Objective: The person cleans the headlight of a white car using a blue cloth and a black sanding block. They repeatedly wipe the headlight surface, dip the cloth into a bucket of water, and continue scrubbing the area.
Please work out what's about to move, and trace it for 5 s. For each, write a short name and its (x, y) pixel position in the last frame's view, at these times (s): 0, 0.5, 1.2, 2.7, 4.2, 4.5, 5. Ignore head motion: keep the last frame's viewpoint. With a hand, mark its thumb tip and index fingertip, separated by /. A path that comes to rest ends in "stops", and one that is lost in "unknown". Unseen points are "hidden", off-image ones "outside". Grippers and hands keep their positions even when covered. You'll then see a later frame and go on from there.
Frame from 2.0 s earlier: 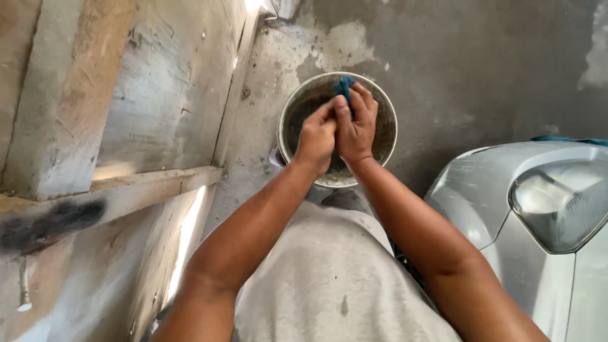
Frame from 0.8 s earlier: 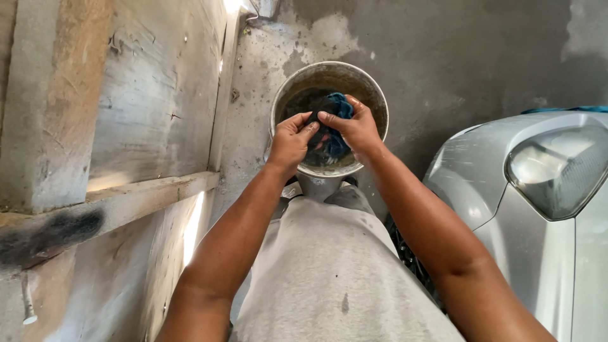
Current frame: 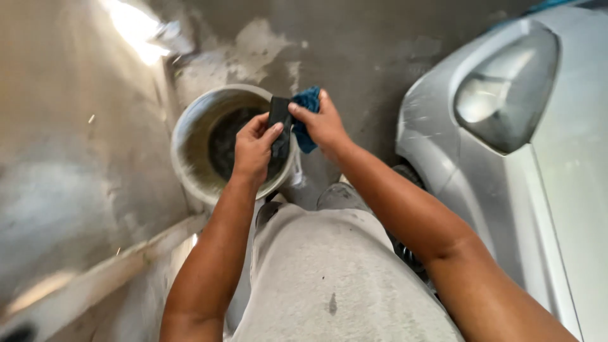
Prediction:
blue cloth: (306, 112) (470, 102) (476, 178) (541, 123) (556, 118) stops
black sanding block: (279, 120) (406, 114) (436, 112) (493, 117) (514, 138) (520, 137) (519, 133)
left hand: (281, 127)/(279, 114) (408, 111)/(408, 104) (438, 110)/(438, 105) (481, 122)/(495, 110) (522, 161)/(506, 139) (514, 169)/(518, 141) (518, 157)/(520, 130)
right hand: (291, 107)/(302, 100) (454, 105)/(474, 98) (473, 197)/(471, 181) (538, 137)/(539, 123) (543, 130)/(547, 119) (544, 130)/(550, 118) (545, 131)/(552, 118)

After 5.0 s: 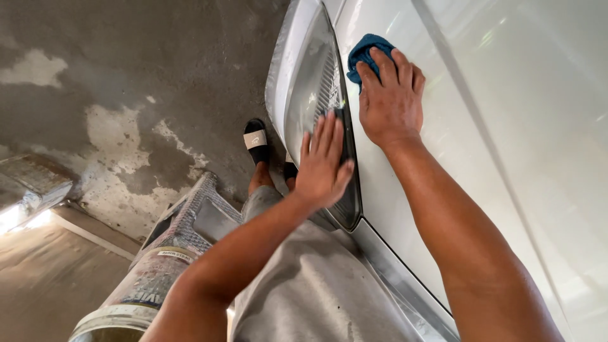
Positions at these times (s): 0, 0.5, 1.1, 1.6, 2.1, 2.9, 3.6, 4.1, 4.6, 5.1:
blue cloth: (369, 55) (370, 53) (371, 54) (372, 56) (380, 46) (372, 52) stops
black sanding block: (335, 120) (338, 115) (335, 111) (342, 160) (344, 168) (323, 59) (319, 59) (316, 59) (323, 50) (327, 46)
left hand: (352, 153)/(334, 113) (353, 157)/(339, 116) (348, 140)/(335, 102) (364, 202)/(346, 157) (363, 209)/(345, 165) (351, 91)/(325, 60) (342, 116)/(313, 82) (344, 78)/(312, 51) (353, 76)/(322, 45) (357, 68)/(324, 40)
right hand: (364, 90)/(360, 64) (364, 88)/(362, 63) (367, 92)/(363, 66) (367, 91)/(365, 66) (377, 80)/(374, 58) (370, 84)/(368, 62) (373, 91)/(371, 70) (372, 89)/(370, 68) stops

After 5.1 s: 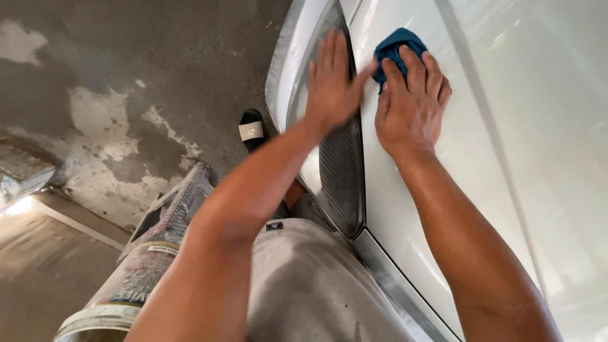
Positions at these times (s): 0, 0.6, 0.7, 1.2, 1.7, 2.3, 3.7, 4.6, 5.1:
blue cloth: (397, 49) (399, 52) (399, 54) (334, 27) (328, 5) (345, 51) (380, 56) stops
black sanding block: (341, 38) (341, 26) (341, 24) (322, 156) (325, 152) (324, 142) (319, 67) (322, 159) (323, 161)
left hand: (373, 64)/(338, 30) (366, 33)/(336, 8) (366, 41)/(335, 15) (350, 190)/(321, 154) (356, 189)/(324, 154) (349, 168)/(318, 137) (344, 90)/(315, 66) (349, 183)/(316, 147) (348, 185)/(318, 148)
right hand: (386, 89)/(386, 62) (388, 92)/(389, 65) (389, 93)/(389, 67) (324, 62)/(327, 49) (323, 39)/(327, 28) (355, 76)/(346, 69) (371, 95)/(368, 74) (375, 93)/(373, 73) (375, 91)/(373, 73)

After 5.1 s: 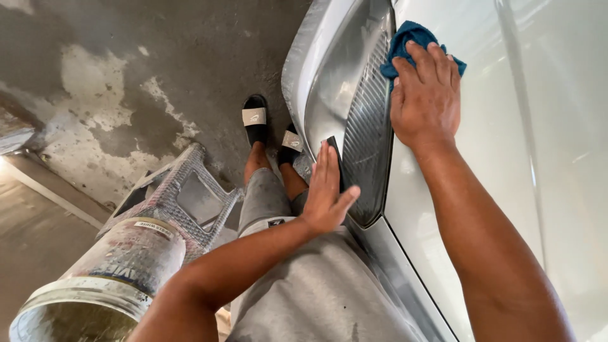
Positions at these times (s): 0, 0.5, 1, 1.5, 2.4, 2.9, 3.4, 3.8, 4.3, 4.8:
blue cloth: (411, 44) (415, 39) (417, 38) (421, 36) (419, 41) (421, 46) (424, 48) stops
black sanding block: (333, 151) (334, 143) (337, 149) (337, 149) (345, 143) (358, 128) (360, 124) (368, 37) (375, 19) (390, 6)
left hand: (357, 179)/(328, 137) (359, 167)/(326, 134) (362, 175)/(328, 141) (361, 173)/(327, 142) (374, 175)/(337, 133) (384, 166)/(354, 117) (380, 167)/(357, 117) (387, 82)/(364, 42) (396, 46)/(369, 14) (416, 22)/outside
right hand: (399, 83)/(400, 65) (402, 81)/(402, 63) (403, 81)/(402, 63) (405, 80)/(404, 61) (403, 84)/(403, 65) (403, 87)/(403, 68) (402, 88)/(403, 69) (403, 89)/(403, 67) (404, 93)/(404, 70) (405, 96)/(405, 72)

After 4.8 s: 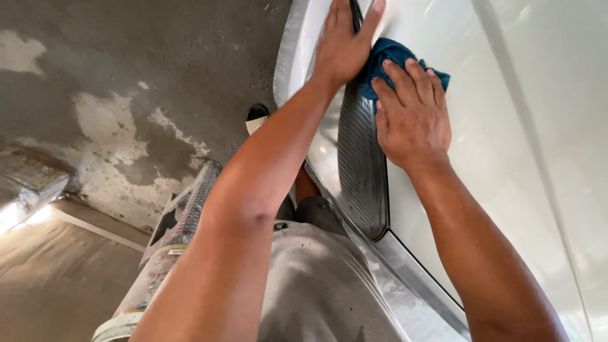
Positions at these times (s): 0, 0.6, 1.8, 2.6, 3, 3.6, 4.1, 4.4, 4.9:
blue cloth: (393, 61) (403, 63) (398, 76) (398, 81) outside (369, 26) (404, 73) stops
black sanding block: (354, 13) (361, 37) outside (343, 128) (350, 142) (352, 152) (341, 51) (356, 102) (356, 125)
left hand: (382, 26)/outside (394, 59)/(352, 25) outside (368, 158)/(342, 116) (368, 175)/(347, 140) (371, 180)/(347, 147) (363, 82)/(338, 56) (381, 127)/(354, 93) (383, 149)/(350, 111)
right hand: (380, 108)/(377, 83) (384, 105)/(383, 82) (384, 112)/(382, 88) (385, 114)/(385, 87) (354, 60)/(354, 46) (359, 71)/(358, 67) (402, 121)/(396, 97) (402, 116)/(397, 93) (402, 113)/(396, 90)

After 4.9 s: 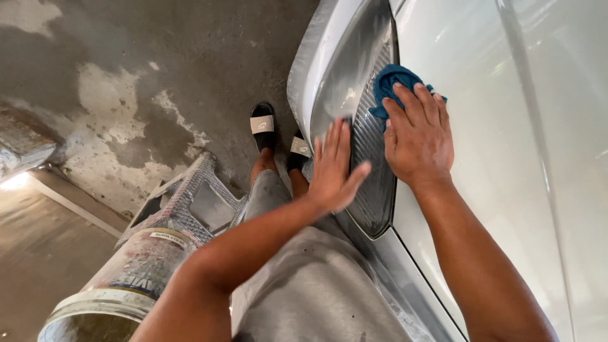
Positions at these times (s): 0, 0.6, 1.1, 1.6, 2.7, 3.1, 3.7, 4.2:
black sanding block: (346, 129) (351, 86) (353, 106) (356, 118) (331, 148) (329, 96) (335, 145) (355, 128)
left hand: (368, 156)/(342, 116) (369, 112)/(348, 78) (372, 140)/(350, 95) (372, 158)/(356, 107) (351, 170)/(327, 131) (344, 115)/(321, 91) (355, 169)/(327, 132) (375, 171)/(352, 122)

